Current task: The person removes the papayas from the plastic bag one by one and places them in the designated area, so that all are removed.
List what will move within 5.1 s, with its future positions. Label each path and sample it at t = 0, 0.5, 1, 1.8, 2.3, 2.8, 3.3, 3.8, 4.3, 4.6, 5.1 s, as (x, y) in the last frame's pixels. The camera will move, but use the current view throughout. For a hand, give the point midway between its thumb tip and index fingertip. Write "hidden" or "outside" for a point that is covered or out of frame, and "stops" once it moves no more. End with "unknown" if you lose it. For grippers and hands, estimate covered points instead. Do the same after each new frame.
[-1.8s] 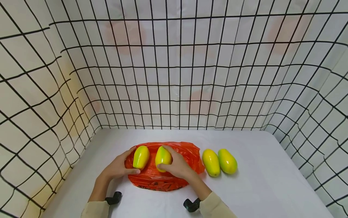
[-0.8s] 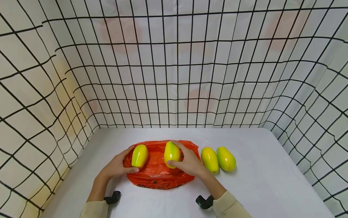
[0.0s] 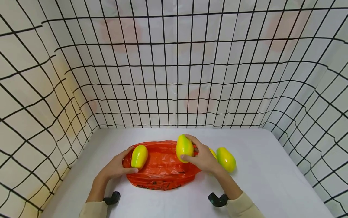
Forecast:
yellow-green papaya: (184, 148) (194, 148) (202, 147) (218, 146) (226, 146) (234, 146) (242, 149) (243, 152) (244, 157) (244, 159) (243, 161)
right hand: (185, 145) (194, 145) (203, 144) (218, 143) (226, 142) (234, 141) (242, 144) (243, 148) (243, 153) (242, 155) (242, 157)

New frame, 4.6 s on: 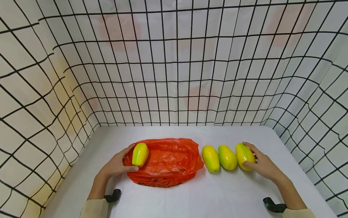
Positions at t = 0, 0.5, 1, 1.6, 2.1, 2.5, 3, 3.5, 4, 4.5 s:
right hand: (244, 153) (244, 155) (243, 154) (246, 149) (243, 144) (241, 141) (232, 138) (221, 136) (208, 135) (198, 136)

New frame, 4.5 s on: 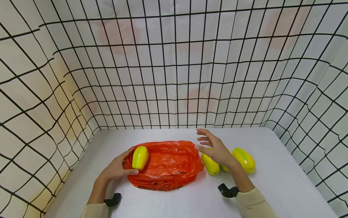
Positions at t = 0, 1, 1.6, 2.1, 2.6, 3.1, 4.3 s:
right hand: (198, 138) (176, 143) (165, 147) (156, 149) (150, 152) (146, 155) (146, 154)

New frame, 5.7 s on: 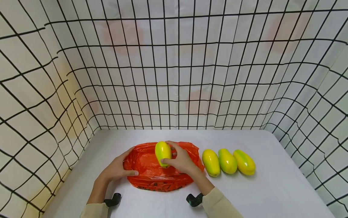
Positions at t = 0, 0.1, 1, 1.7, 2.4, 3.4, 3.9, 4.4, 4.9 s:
yellow-green papaya: (163, 154) (165, 153) (181, 148) (195, 147) (212, 147) (237, 147) (246, 147) (258, 152) (260, 155)
right hand: (166, 150) (168, 149) (184, 144) (198, 143) (216, 142) (241, 142) (250, 142) (260, 146) (263, 150)

